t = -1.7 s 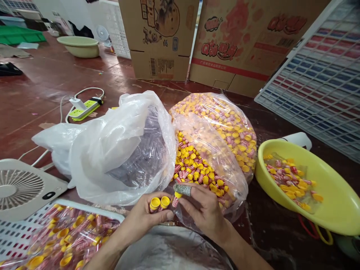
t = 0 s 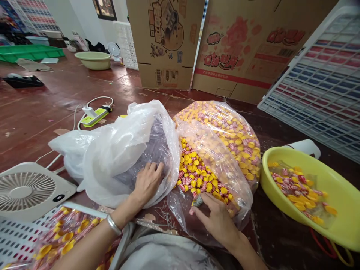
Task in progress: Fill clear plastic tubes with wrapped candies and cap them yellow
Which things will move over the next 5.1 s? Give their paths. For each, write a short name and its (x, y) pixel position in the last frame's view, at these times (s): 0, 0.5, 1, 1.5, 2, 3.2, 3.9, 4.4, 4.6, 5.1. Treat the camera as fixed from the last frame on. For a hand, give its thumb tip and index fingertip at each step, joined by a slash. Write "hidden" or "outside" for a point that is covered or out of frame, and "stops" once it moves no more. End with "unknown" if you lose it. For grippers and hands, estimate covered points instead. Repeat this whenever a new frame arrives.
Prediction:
pink candy with yellow cap: (192, 208) (187, 202) (174, 206) (165, 193) (151, 168) (142, 185) (159, 206) (165, 210) (169, 213) (173, 216)
clear plastic tube: hidden hidden hidden hidden hidden (155, 180) (173, 209) (179, 212) (184, 214) (186, 224)
left hand: (160, 173)/(161, 170) (154, 192)/(154, 185) (176, 214)/(175, 210) (177, 191)/(176, 188) (155, 165)/(151, 167) (158, 184)/(160, 179) (172, 210)/(178, 206) (180, 208)/(183, 211) (186, 213)/(188, 213) (191, 217)/(192, 218)
right hand: (196, 205)/(202, 211) (193, 202)/(193, 197) (174, 219)/(172, 202) (174, 226)/(180, 188) (202, 197)/(201, 199) (193, 197)/(199, 208) (175, 207)/(173, 199) (221, 220)/(215, 224) (210, 215)/(206, 218) (189, 221)/(189, 204)

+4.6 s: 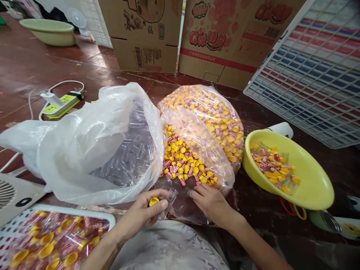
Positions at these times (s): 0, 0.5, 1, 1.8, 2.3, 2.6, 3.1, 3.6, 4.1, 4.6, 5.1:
pink candy with yellow cap: (154, 202) (158, 204) (155, 203) (158, 203) (157, 204) (147, 199) (130, 192) (152, 206) (152, 202) (136, 200) (120, 197)
clear plastic tube: (169, 201) (171, 210) (168, 210) (172, 206) (173, 201) hidden hidden hidden hidden hidden hidden
pink candy with yellow cap: hidden (174, 194) (169, 194) (190, 195) (190, 195) (186, 194) (179, 193) (171, 192) (164, 198) (147, 195) (131, 193)
left hand: (170, 200)/(174, 200) (175, 203)/(178, 204) (170, 200)/(177, 201) (173, 201)/(179, 201) (175, 203)/(181, 200) (131, 181)/(140, 176) (149, 190)/(151, 183) (171, 205)/(173, 208) (167, 206)/(169, 206) (117, 180)/(125, 184) (143, 194)/(145, 186)
right hand: (196, 198)/(193, 202) (173, 208)/(174, 191) (173, 205)/(171, 193) (177, 199)/(180, 195) (179, 199)/(178, 196) unknown

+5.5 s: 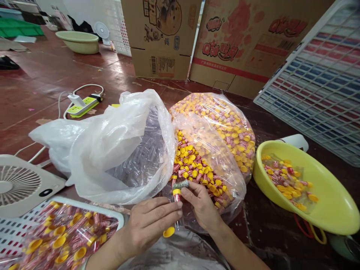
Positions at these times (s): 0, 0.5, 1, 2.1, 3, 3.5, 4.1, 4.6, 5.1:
pink candy with yellow cap: (169, 232) (156, 234) hidden hidden hidden hidden hidden hidden hidden
pink candy with yellow cap: (177, 196) (162, 202) hidden hidden hidden hidden hidden hidden hidden
bunch of yellow-capped candy tubes: hidden hidden hidden (168, 197) (152, 171) (160, 204) (154, 185) (140, 161) (152, 200)
left hand: (168, 223)/(181, 214) (151, 229)/(163, 216) unknown
right hand: (180, 191)/(177, 190) (166, 241)/(170, 199) (213, 199)/(204, 198) (169, 204)/(166, 189) (184, 192)/(179, 191) (181, 188)/(177, 183) (176, 207)/(183, 181) (200, 185)/(197, 185) (186, 182)/(186, 180)

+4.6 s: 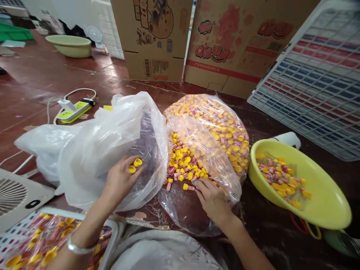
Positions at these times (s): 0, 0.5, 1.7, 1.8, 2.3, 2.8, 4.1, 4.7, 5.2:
bunch of yellow-capped candy tubes: (135, 166) (147, 206) hidden hidden hidden hidden hidden hidden hidden
bunch of yellow-capped candy tubes: hidden hidden hidden hidden hidden (165, 201) (156, 207) (166, 196) (153, 164)
left hand: (144, 164)/(142, 161) (165, 205)/(166, 195) (63, 232)/(73, 225) (83, 220)/(93, 211) (139, 178)/(142, 174) (172, 203)/(168, 206) (172, 207)/(172, 202) (177, 198)/(177, 195) (158, 165)/(153, 167)
right hand: (197, 188)/(194, 187) (181, 185)/(182, 183) (207, 194)/(202, 194) (205, 193)/(201, 194) (201, 195)/(200, 194) (162, 223)/(164, 194) (181, 188)/(182, 184) (166, 217)/(175, 187) (201, 186)/(198, 186)

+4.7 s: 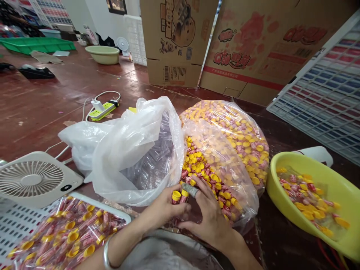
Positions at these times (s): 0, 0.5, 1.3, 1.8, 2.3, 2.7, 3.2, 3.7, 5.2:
bunch of yellow-capped candy tubes: (179, 197) (167, 165) (173, 208) (135, 217) hidden hidden hidden hidden hidden
pink candy with yellow cap: hidden hidden (187, 205) (147, 213) hidden hidden hidden hidden hidden
bunch of yellow-capped candy tubes: hidden hidden hidden hidden hidden hidden (177, 203) (161, 168) (153, 176)
left hand: (191, 202)/(190, 199) (171, 166)/(166, 168) (187, 215)/(181, 219) (144, 220)/(142, 212) (123, 194)/(126, 189) (164, 177)/(163, 174) (182, 207)/(182, 205) (164, 172)/(166, 170) (146, 175)/(151, 179)
right hand: (179, 219)/(189, 190) (213, 193)/(210, 192) (187, 215)/(190, 205) (176, 225)/(182, 196) (197, 193)/(198, 192) (205, 192)/(207, 191) (171, 224)/(178, 193) (192, 203)/(196, 188) (201, 190)/(199, 189)

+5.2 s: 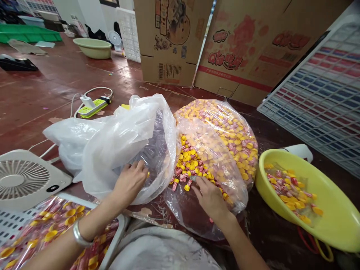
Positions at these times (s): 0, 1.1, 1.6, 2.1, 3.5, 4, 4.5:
bunch of yellow-capped candy tubes: (147, 174) (165, 196) (146, 208) hidden hidden hidden hidden
yellow-capped candy tube: hidden hidden hidden hidden (170, 193) (146, 168) (134, 181)
left hand: (140, 173)/(145, 177) (179, 204)/(174, 201) (154, 221)/(153, 213) unknown
right hand: (195, 187)/(193, 185) (173, 212)/(176, 199) (172, 225)/(179, 192) (200, 191)/(195, 189) (170, 214)/(178, 188) (199, 193)/(198, 194) (286, 169)/(291, 168)

